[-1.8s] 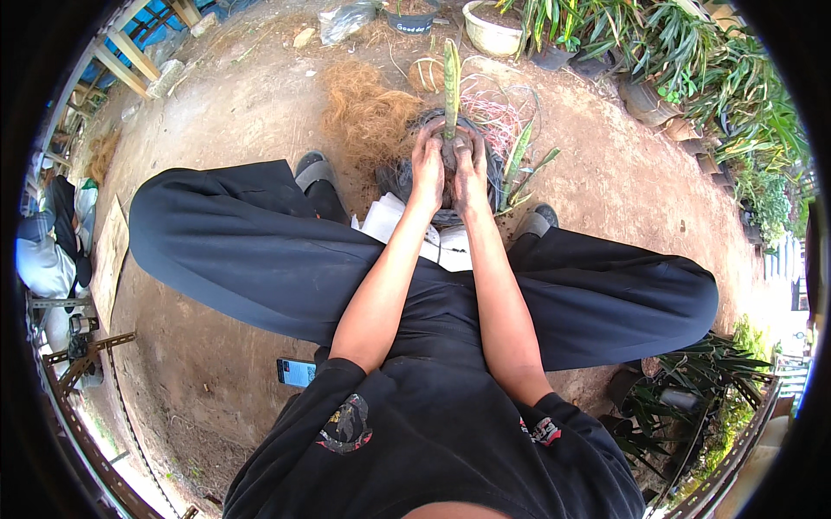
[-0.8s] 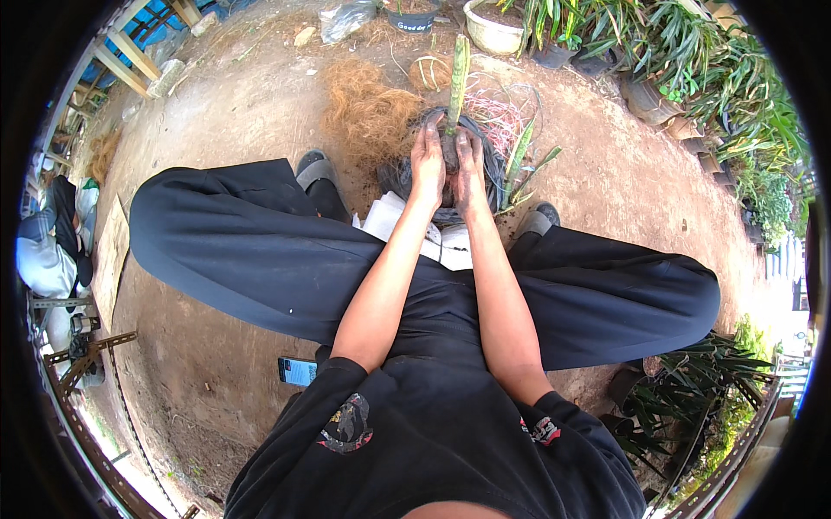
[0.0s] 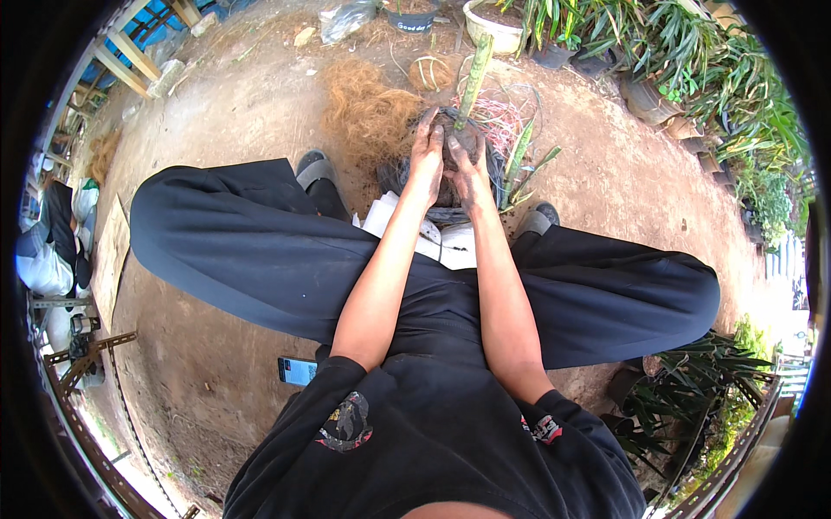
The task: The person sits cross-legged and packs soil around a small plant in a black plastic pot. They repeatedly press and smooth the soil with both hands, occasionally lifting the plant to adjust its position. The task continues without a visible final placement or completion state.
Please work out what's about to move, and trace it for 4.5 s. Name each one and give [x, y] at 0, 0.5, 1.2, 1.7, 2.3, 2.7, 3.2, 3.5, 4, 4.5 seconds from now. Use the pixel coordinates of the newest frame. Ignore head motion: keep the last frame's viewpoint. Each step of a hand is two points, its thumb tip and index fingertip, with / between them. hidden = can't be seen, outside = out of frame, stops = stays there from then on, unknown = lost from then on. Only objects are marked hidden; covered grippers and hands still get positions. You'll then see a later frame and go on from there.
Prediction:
soil ball with snake plant leaf: [458, 139] [440, 145] [453, 142] [454, 142] [464, 156] stops
left hand: [435, 126]/[440, 112] [423, 130]/[434, 124] [449, 131]/[450, 128] [461, 134]/[454, 123] [460, 140]/[464, 136] [459, 141]/[463, 138] [449, 133]/[456, 139] [431, 128]/[444, 138] [437, 131]/[423, 121] [440, 132]/[441, 136]
right hand: [452, 142]/[463, 130] [454, 139]/[453, 130] [472, 136]/[460, 134] [489, 133]/[460, 124] [480, 140]/[469, 135] [496, 137]/[467, 133] [488, 132]/[464, 124] [489, 129]/[459, 122] [476, 135]/[451, 135] [481, 140]/[463, 139]

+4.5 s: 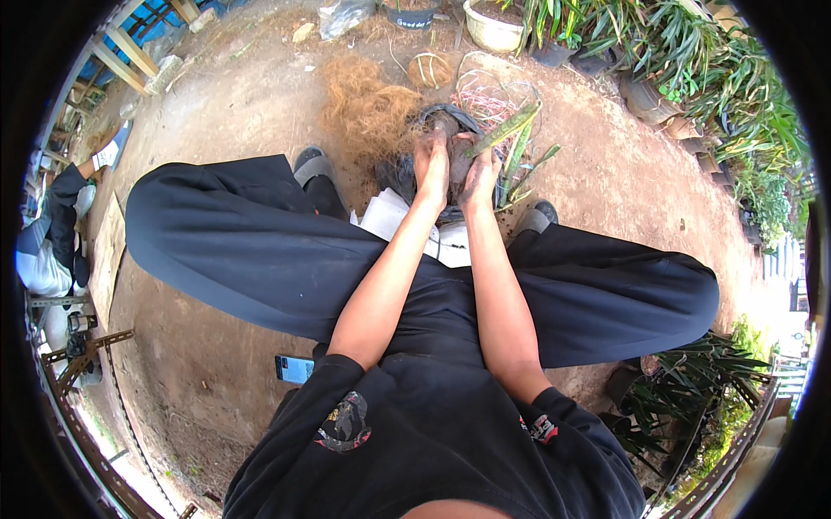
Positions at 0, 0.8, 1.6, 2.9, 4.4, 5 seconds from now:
left hand: [440, 130]/[440, 133] [429, 127]/[434, 130] [447, 136]/[448, 136] [453, 138]/[458, 134] [432, 132]/[433, 127] [443, 132]/[450, 134]
right hand: [481, 138]/[463, 136] [463, 138]/[446, 135] [484, 133]/[464, 121] [484, 133]/[471, 125] [468, 135]/[447, 130] [478, 133]/[455, 132]

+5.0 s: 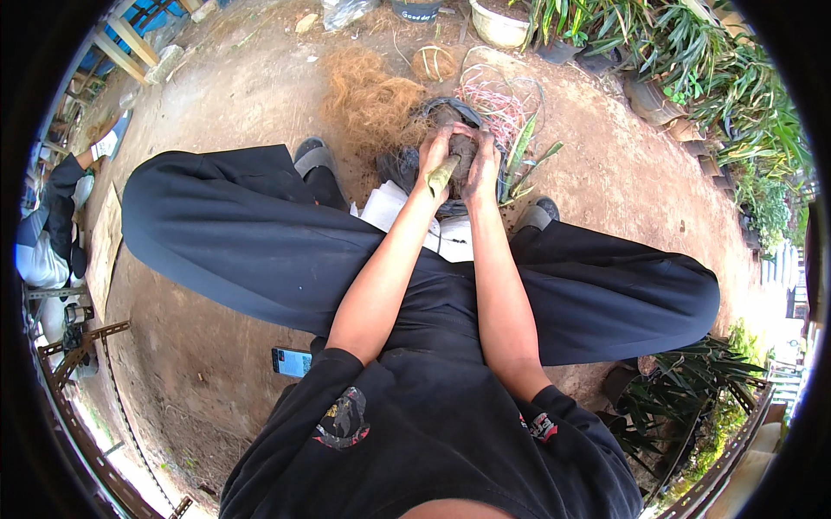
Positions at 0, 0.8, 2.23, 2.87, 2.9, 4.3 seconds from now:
soil ball with snake plant leaf: [458, 154] [461, 155] [464, 157] [461, 161] [461, 161] [477, 161]
left hand: [447, 125]/[454, 127] [456, 131]/[460, 128] [446, 125]/[456, 124] [440, 118]/[439, 115] [441, 118]/[442, 116] [473, 133]/[479, 131]
right hand: [483, 127]/[459, 126] [483, 124]/[463, 119] [492, 122]/[462, 117] [472, 129]/[457, 135] [474, 129]/[458, 136] [516, 127]/[485, 119]

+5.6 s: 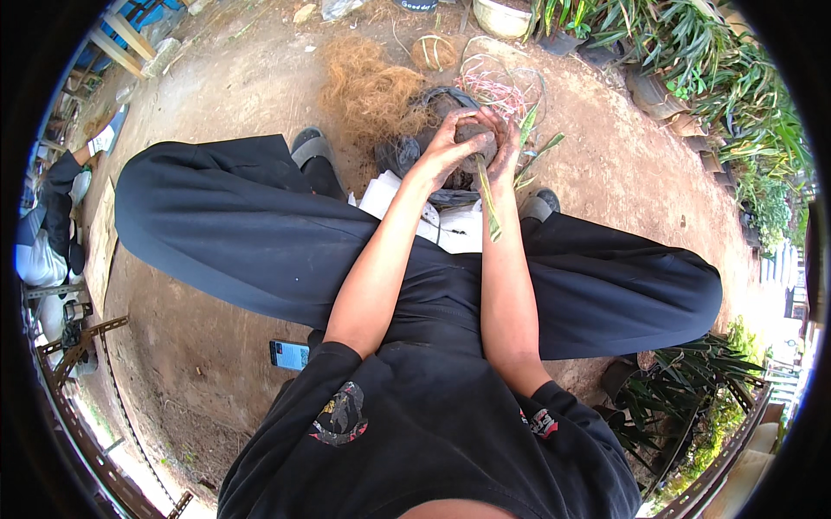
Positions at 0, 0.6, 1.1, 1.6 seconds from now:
left hand: [488, 140]/[479, 114] [475, 120]/[446, 99] [479, 132]/[479, 125] [461, 115]/[465, 115]
right hand: [516, 120]/[485, 110] [493, 117]/[473, 117] [512, 121]/[486, 109] [505, 115]/[478, 105]

